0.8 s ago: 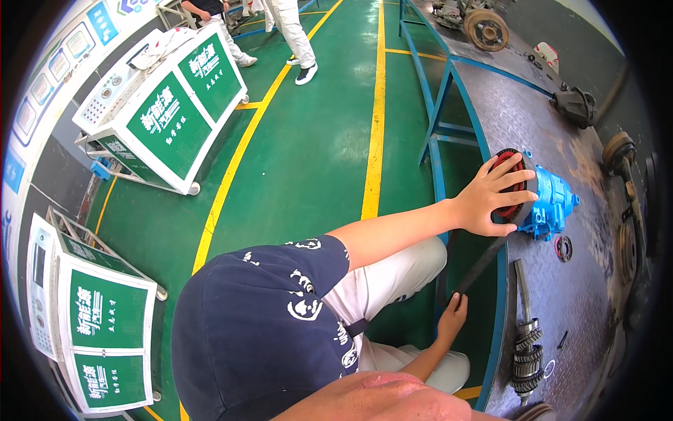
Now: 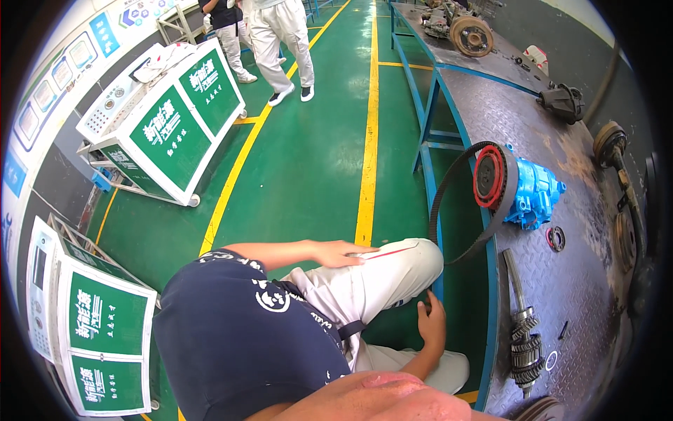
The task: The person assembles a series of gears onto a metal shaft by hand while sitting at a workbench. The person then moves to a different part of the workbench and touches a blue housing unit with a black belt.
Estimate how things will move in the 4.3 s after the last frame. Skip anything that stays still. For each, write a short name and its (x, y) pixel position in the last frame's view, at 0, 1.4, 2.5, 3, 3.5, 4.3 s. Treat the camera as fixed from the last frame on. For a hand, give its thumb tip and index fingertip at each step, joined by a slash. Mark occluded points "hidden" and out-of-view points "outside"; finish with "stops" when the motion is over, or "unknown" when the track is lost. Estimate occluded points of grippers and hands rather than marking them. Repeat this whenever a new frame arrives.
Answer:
left hand: (364, 262)/(378, 250) (360, 281)/(383, 263) (384, 254)/(398, 247) (412, 243)/(423, 246) (388, 227)/(397, 236) (383, 271)/(383, 267)
right hand: (421, 303)/(429, 291) (438, 295)/(447, 280) (409, 301)/(415, 291) (421, 299)/(425, 298) (416, 297)/(422, 295) (420, 314)/(433, 305)

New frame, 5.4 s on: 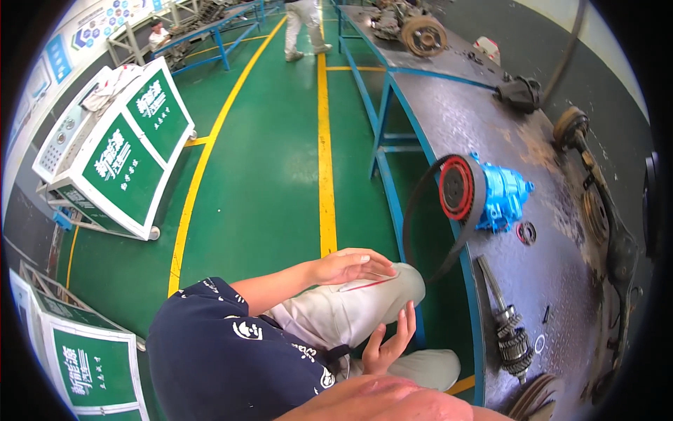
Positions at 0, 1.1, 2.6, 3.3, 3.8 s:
left hand: (368, 265)/(389, 266) (278, 311)/(286, 301) (276, 313)/(281, 289) (274, 311)/(285, 293) (261, 309)/(272, 292)
right hand: (382, 324)/(409, 308) (316, 301)/(319, 284) (314, 293)/(320, 284) stops

